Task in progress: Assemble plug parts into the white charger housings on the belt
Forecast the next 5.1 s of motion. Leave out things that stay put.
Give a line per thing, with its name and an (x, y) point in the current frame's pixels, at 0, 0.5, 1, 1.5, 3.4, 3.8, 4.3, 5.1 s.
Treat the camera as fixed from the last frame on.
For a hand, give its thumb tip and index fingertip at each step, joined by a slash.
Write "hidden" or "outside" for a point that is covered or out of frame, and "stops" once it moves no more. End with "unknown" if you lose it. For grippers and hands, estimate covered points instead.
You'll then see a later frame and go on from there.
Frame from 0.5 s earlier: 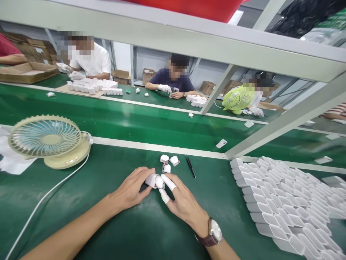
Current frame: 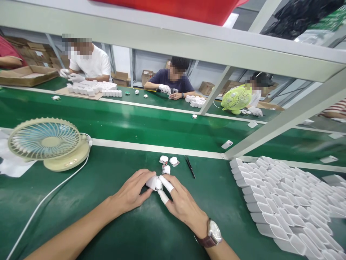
white charger housing: (152, 183) (157, 186) (161, 185) (167, 193) (202, 145) stops
white charger housing: hidden hidden hidden hidden hidden (279, 232) (183, 163) (144, 181)
left hand: (150, 186)/(156, 173) (152, 193)/(158, 176) (151, 191)/(157, 189) (152, 189)/(153, 182) (246, 191)/(238, 192) (280, 243)/(272, 235) (182, 166)/(185, 167) (144, 137)/(142, 132)
right hand: (163, 191)/(159, 175) (160, 190)/(156, 179) (160, 193)/(157, 185) (157, 197)/(155, 179) (172, 172)/(173, 168) (179, 173)/(174, 163) (179, 176)/(176, 169) (180, 171)/(175, 162)

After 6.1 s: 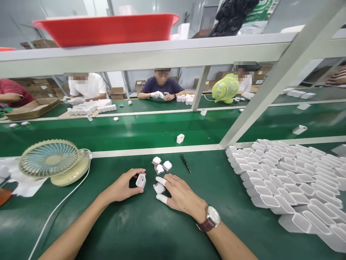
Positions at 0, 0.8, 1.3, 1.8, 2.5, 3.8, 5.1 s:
white plug part: (159, 188) (149, 180) (130, 179) (127, 181) (130, 180) (135, 179) (142, 173)
left hand: (142, 188)/(145, 170) (140, 188)/(143, 176) (138, 183)/(141, 170) (139, 184)/(143, 173) (141, 184)/(144, 173) (143, 187)/(147, 174) (143, 186)/(146, 185)
right hand: (158, 194)/(156, 181) (160, 186)/(153, 175) (154, 181)/(143, 168) (153, 186)/(142, 173) (154, 187)/(143, 172) (152, 186)/(143, 171) (153, 189)/(147, 185)

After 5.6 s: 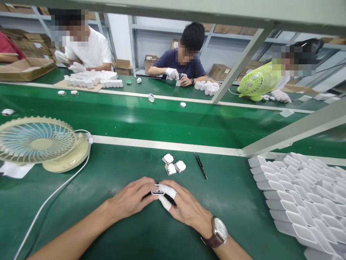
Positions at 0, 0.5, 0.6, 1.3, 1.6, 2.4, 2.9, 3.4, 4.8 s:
white charger housing: (158, 191) (151, 199) (150, 200) (150, 201) (154, 199) (161, 181) (141, 132) (196, 140) (196, 140)
white plug part: (158, 192) (158, 193) (159, 194) (159, 193) (159, 193) (155, 170) hidden hidden hidden
left hand: (155, 196)/(157, 190) (154, 198)/(155, 187) (155, 198)/(156, 187) (155, 198)/(157, 188) (153, 196)/(157, 186) (152, 173)/(154, 170) (142, 128)/(138, 120) (270, 229)/(287, 226) (210, 183)/(207, 184)
right hand: (164, 196)/(156, 186) (162, 199)/(153, 191) (162, 200)/(152, 190) (162, 197)/(158, 194) (161, 199)/(156, 192) (187, 176)/(179, 162) (185, 178)/(178, 164) unknown

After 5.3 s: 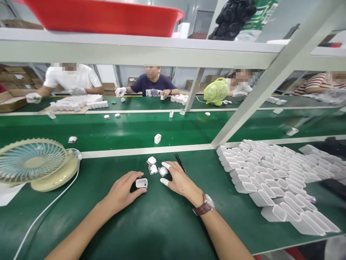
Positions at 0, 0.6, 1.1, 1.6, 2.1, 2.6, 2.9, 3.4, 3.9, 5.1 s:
white charger housing: (142, 183) (142, 186) (137, 183) (137, 185) (143, 194) (139, 183) (139, 183) (139, 184) (139, 185) (143, 185)
white plug part: (163, 171) (163, 169) (153, 174) (151, 176) (150, 176) (153, 174) (150, 177) (144, 182) (142, 183) (143, 186)
left hand: (143, 186)/(143, 175) (142, 192)/(145, 177) (140, 187)/(137, 173) (136, 193)/(143, 177) (140, 202)/(150, 184) (140, 192)/(144, 175) (139, 186)/(141, 176) (137, 185)/(141, 176) (139, 186)/(142, 176) (140, 191)/(145, 188)
right hand: (163, 177)/(160, 163) (165, 172)/(162, 161) (157, 178)/(151, 165) (156, 180)/(149, 169) (156, 180)/(150, 168) (159, 178)/(154, 164) (156, 183)/(151, 169) (154, 187)/(145, 175) (150, 188)/(142, 174) (150, 191)/(142, 184)

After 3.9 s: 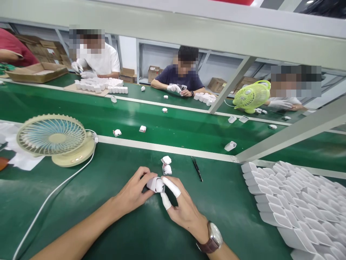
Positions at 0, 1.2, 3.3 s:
white charger housing: (153, 184) (157, 187) (168, 141)
left hand: (152, 186)/(157, 176) (154, 192)/(159, 191) (173, 142)/(173, 137)
right hand: (166, 193)/(161, 177) (165, 195)/(158, 186) (165, 182)/(169, 168)

